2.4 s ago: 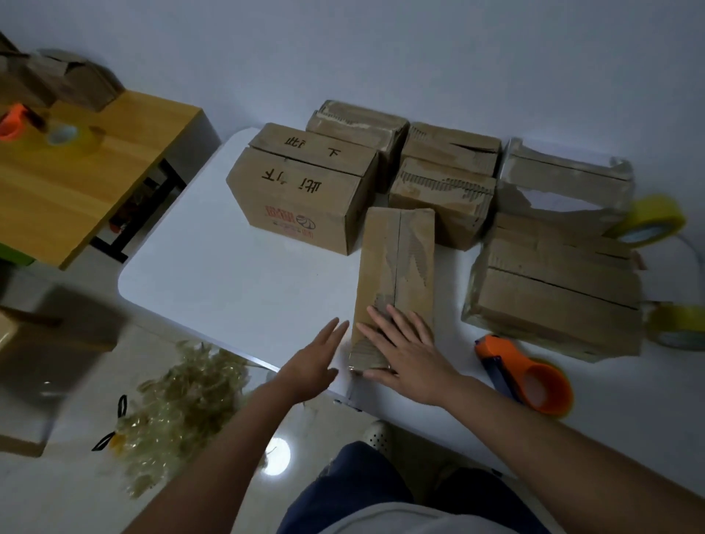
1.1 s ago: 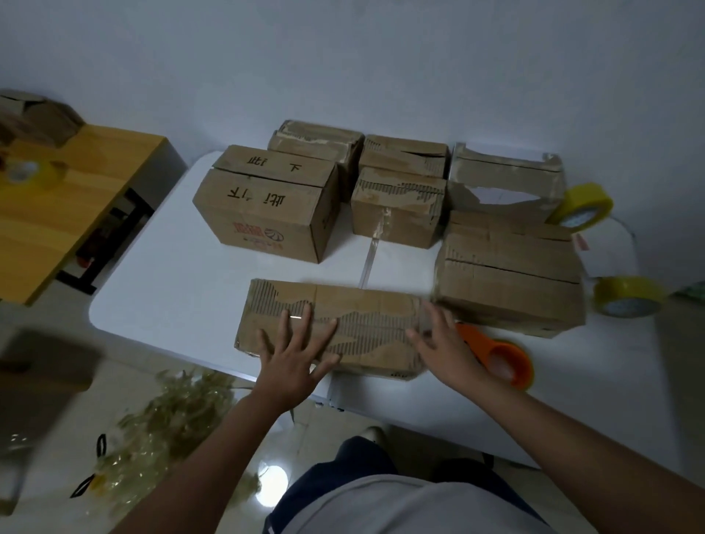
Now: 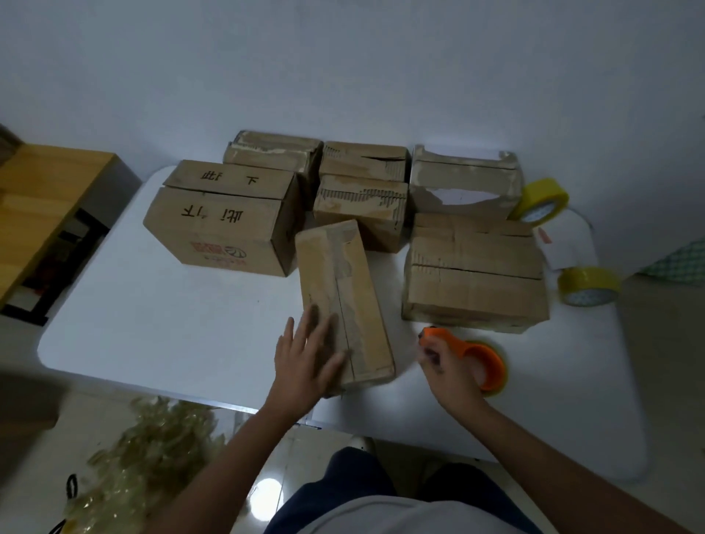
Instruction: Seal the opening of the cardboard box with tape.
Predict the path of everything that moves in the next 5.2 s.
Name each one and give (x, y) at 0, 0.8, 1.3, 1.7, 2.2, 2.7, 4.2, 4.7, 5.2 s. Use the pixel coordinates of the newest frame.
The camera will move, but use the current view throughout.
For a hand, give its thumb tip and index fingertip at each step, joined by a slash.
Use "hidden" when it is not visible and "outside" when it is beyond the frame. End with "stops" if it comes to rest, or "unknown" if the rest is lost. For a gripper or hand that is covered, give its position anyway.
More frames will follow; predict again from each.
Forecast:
orange and blue tape dispenser: (465, 359) (443, 349) (434, 357) (426, 362) (449, 362) (458, 372) (415, 383) (416, 385) (426, 387)
left hand: (341, 351)/(327, 311) (373, 342)/(368, 310) (385, 321)/(394, 335) (367, 338)/(372, 343) (302, 356)/(307, 361) (295, 371)/(297, 374) (296, 367)/(275, 370) (261, 368)/(259, 374) (359, 359)/(363, 329)
right hand: (418, 353)/(421, 341) (469, 352)/(461, 343) (462, 347)/(451, 343) (440, 353)/(439, 345) (448, 348)/(460, 347) (449, 355)/(465, 352) (406, 364)/(429, 366) (407, 367)/(432, 369) (421, 368)/(443, 375)

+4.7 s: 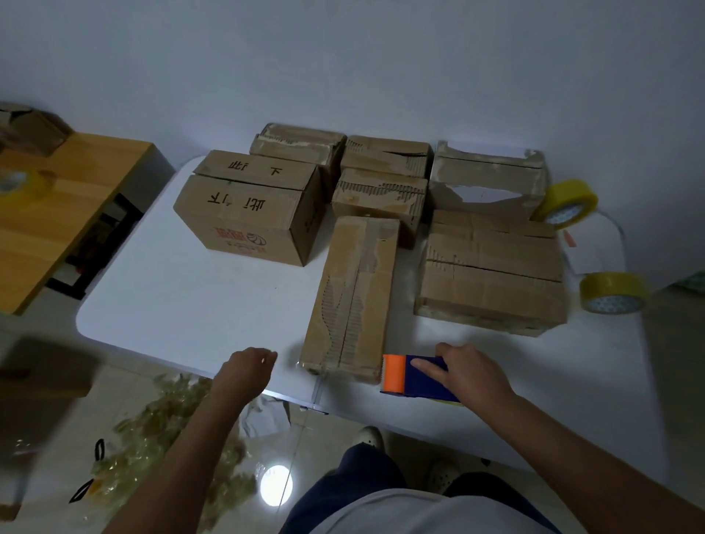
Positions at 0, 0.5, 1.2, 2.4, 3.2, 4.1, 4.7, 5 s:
orange and blue tape dispenser: (422, 378) (431, 380) (453, 381) (468, 359) (472, 369) stops
left hand: (273, 350)/(271, 356) (367, 349)/(373, 320) (370, 351)/(374, 316) (400, 358)/(394, 349) (384, 348)/(384, 328) (385, 383)/(385, 329) (381, 389)/(381, 331) (383, 388)/(381, 330)
right hand: (414, 359)/(440, 364) (428, 361)/(451, 371) (453, 362)/(475, 365) (477, 372)/(479, 357) (416, 362)/(413, 362) (415, 353)/(418, 365) (400, 349)/(400, 358) (410, 368)/(404, 356)

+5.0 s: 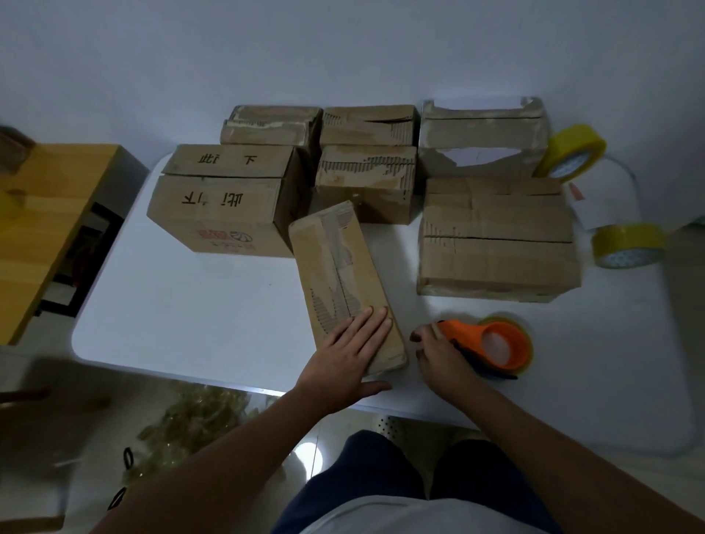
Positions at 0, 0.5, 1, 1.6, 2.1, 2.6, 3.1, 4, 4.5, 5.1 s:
long narrow cardboard box: (345, 290) (344, 290) (346, 292) (359, 288) (359, 288) (366, 283) (365, 285) (366, 285) (364, 286) (349, 294)
left hand: (392, 379)/(383, 318) (392, 385)/(384, 319) (278, 368)/(301, 366) (306, 386)/(312, 387) (303, 380)/(308, 384) (297, 376)/(305, 376) (304, 357)/(310, 355) (310, 377)/(311, 341) (316, 376)/(309, 336) (330, 298)/(309, 270)
right hand: (419, 353)/(410, 341) (405, 360)/(404, 342) (342, 384)/(328, 337) (343, 384)/(338, 337) (342, 382)/(332, 334) (324, 376)/(319, 332) (337, 378)/(330, 321) (335, 375)/(328, 320) (334, 375)/(329, 319) (345, 312)/(342, 275)

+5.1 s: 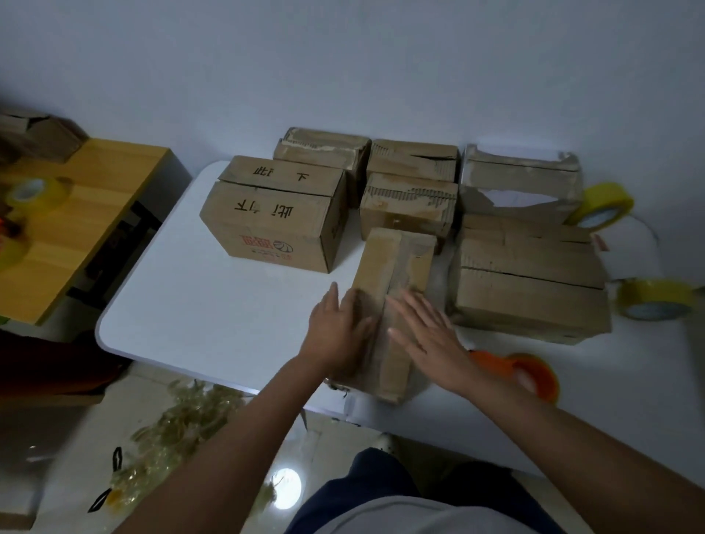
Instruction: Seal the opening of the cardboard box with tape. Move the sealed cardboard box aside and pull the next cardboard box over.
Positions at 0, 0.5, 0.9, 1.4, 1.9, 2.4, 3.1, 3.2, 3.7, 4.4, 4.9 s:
long narrow cardboard box: (382, 314) (303, 312) (276, 309) (185, 273) (175, 245) stops
cardboard box with black Chinese characters: (275, 211) (275, 211) (275, 211) (275, 211) (271, 208) (285, 250) (356, 298) (360, 298) (367, 297) (362, 304) (362, 304)
orange and blue tape dispenser: (518, 375) (518, 375) (518, 375) (518, 375) (518, 375) (518, 375) (502, 373) (504, 375) (511, 335) (374, 267) (370, 268)
left hand: (371, 314)/(351, 285) (301, 338)/(322, 305) (356, 349)/(342, 312) (194, 324)/(211, 287) (210, 210)/(203, 190) (224, 233)/(216, 240) (318, 294)/(322, 269) (323, 293)/(327, 268) (330, 293)/(333, 267) (319, 244)/(338, 259) (332, 244)/(344, 255)
right hand: (392, 329)/(389, 293) (420, 317)/(424, 293) (434, 333)/(429, 305) (357, 282)/(356, 270) (306, 231)/(321, 224) (335, 263)/(340, 262) (487, 389)/(510, 377) (492, 394)/(514, 380) (537, 339)/(527, 354) (388, 241)/(393, 260) (381, 245)/(389, 261)

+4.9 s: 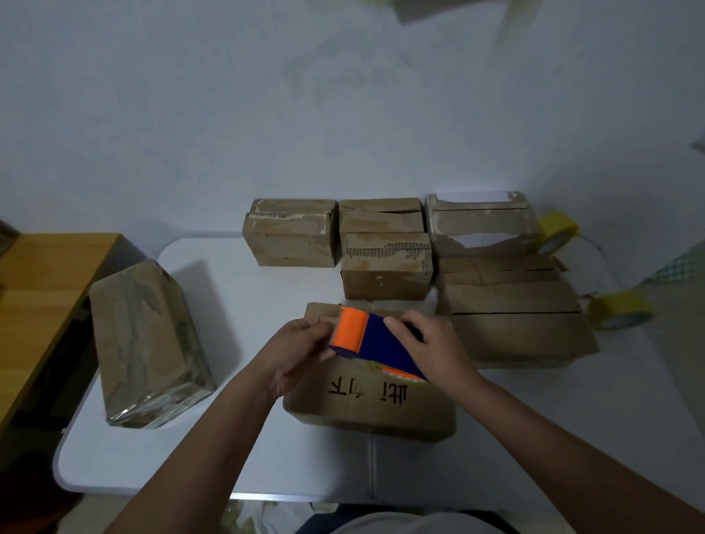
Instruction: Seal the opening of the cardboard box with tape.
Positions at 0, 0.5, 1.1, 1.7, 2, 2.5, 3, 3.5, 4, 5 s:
cardboard box with black Chinese characters: (370, 377) (370, 377) (370, 377) (372, 373) (370, 373) (374, 373) (347, 369) (322, 359) (329, 360) (316, 348)
orange and blue tape dispenser: (379, 342) (383, 340) (362, 345) (358, 344) (361, 344) (405, 353) (426, 366) (393, 369) (442, 379) (463, 403)
left hand: (333, 322)/(347, 331) (280, 316)/(289, 316) (272, 340)/(276, 343) (298, 356)/(288, 355) (302, 334)/(314, 335) (307, 333)/(315, 340) (286, 325)/(295, 336) (308, 336)/(299, 307) (317, 350)/(301, 317) (339, 354)/(329, 319)
right hand: (390, 321)/(395, 331) (385, 316)/(394, 321) (353, 320)/(376, 323) (350, 317)/(374, 321) (347, 320)/(372, 323) (384, 330)/(412, 340) (406, 341)/(438, 359) (375, 339)/(406, 356) (420, 352)/(451, 370) (454, 379)/(478, 402)

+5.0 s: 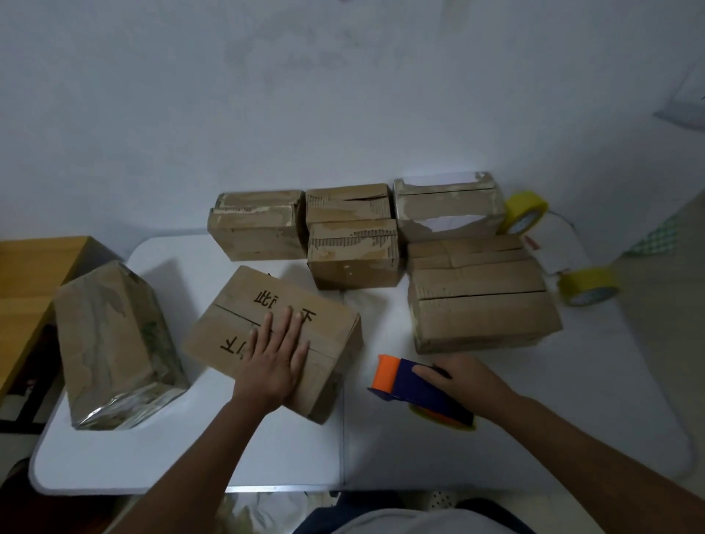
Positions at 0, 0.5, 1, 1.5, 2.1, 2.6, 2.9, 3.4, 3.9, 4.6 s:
orange and blue tape dispenser: (422, 389) (396, 386) (406, 376) (392, 388) (389, 382) (381, 371) (386, 366) (381, 370) (389, 365) (370, 371)
left hand: (301, 347)/(291, 312) (347, 344)/(322, 310) (335, 383)/(328, 331) (281, 422)/(283, 360) (258, 401)/(278, 350) (303, 345)/(311, 336) (332, 337)/(349, 354) (326, 351)/(342, 360) (234, 368)/(242, 368) (194, 393)/(200, 399)
right hand: (414, 365)/(440, 386) (384, 366)/(390, 360) (406, 382)/(407, 366) (318, 415)/(292, 419) (385, 401)/(400, 401) (405, 356)/(402, 365) (408, 346)/(407, 358) (385, 342)/(395, 354) (383, 340)/(395, 344) (357, 352)/(379, 346)

